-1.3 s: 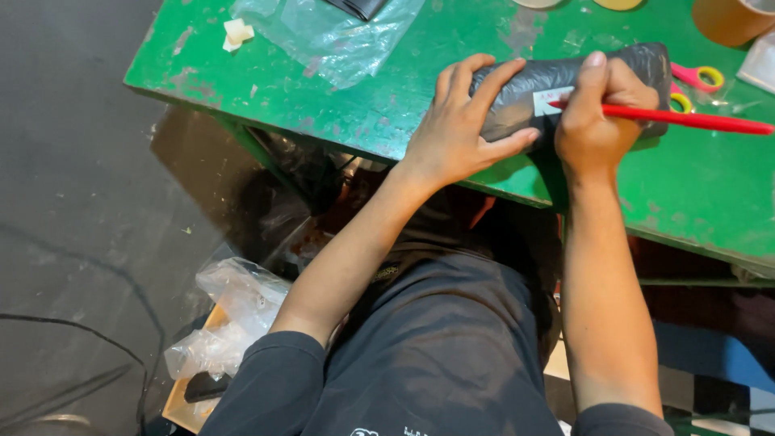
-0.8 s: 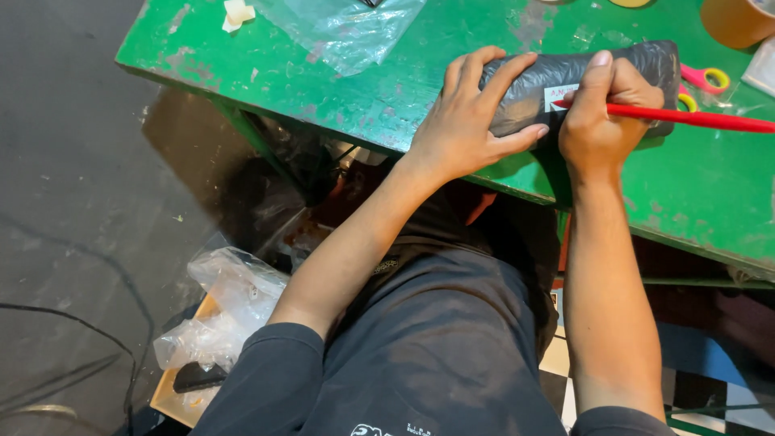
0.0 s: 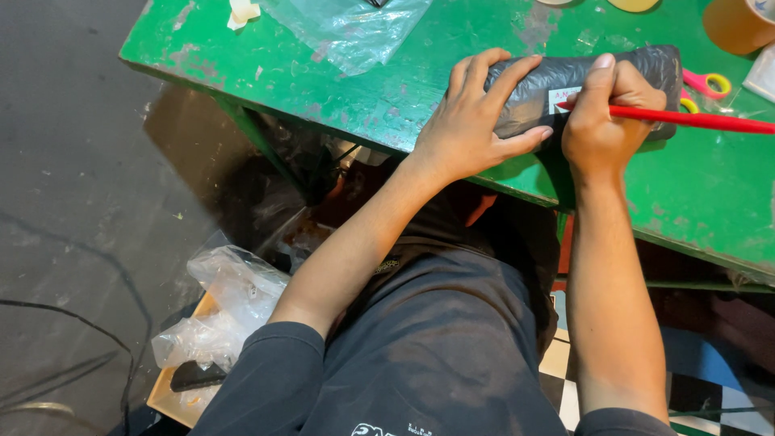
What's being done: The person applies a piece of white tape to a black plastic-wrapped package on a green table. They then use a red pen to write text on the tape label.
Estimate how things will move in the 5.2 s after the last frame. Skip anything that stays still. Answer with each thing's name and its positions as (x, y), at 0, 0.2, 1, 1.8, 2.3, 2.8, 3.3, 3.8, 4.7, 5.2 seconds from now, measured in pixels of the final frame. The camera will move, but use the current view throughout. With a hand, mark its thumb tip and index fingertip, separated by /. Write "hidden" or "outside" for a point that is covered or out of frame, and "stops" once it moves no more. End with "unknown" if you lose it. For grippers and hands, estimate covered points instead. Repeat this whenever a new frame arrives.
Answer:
right hand: (610, 55)/(590, 112) (608, 57)/(581, 110) (609, 55)/(590, 110) (636, 59)/(606, 107) (625, 62)/(591, 107) (621, 62)/(590, 109) (616, 64)/(589, 114) (624, 61)/(597, 111) (636, 66)/(598, 109) (626, 66)/(615, 119)

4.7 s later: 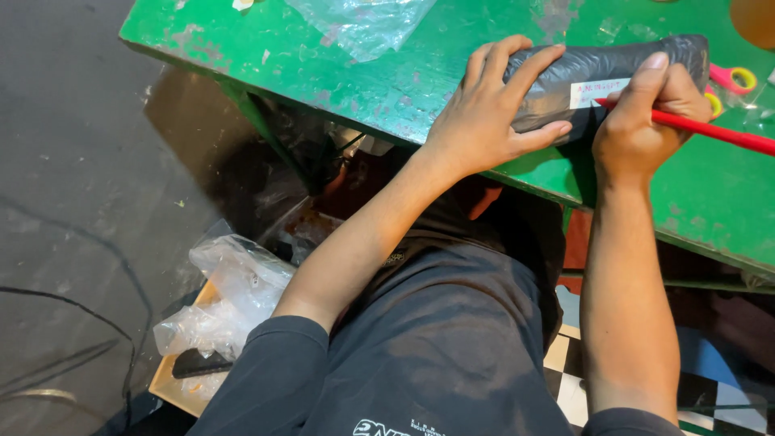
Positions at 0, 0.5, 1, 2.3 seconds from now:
right hand: (664, 57)/(619, 102) (652, 57)/(636, 113) (666, 57)/(623, 101) (675, 58)/(627, 102)

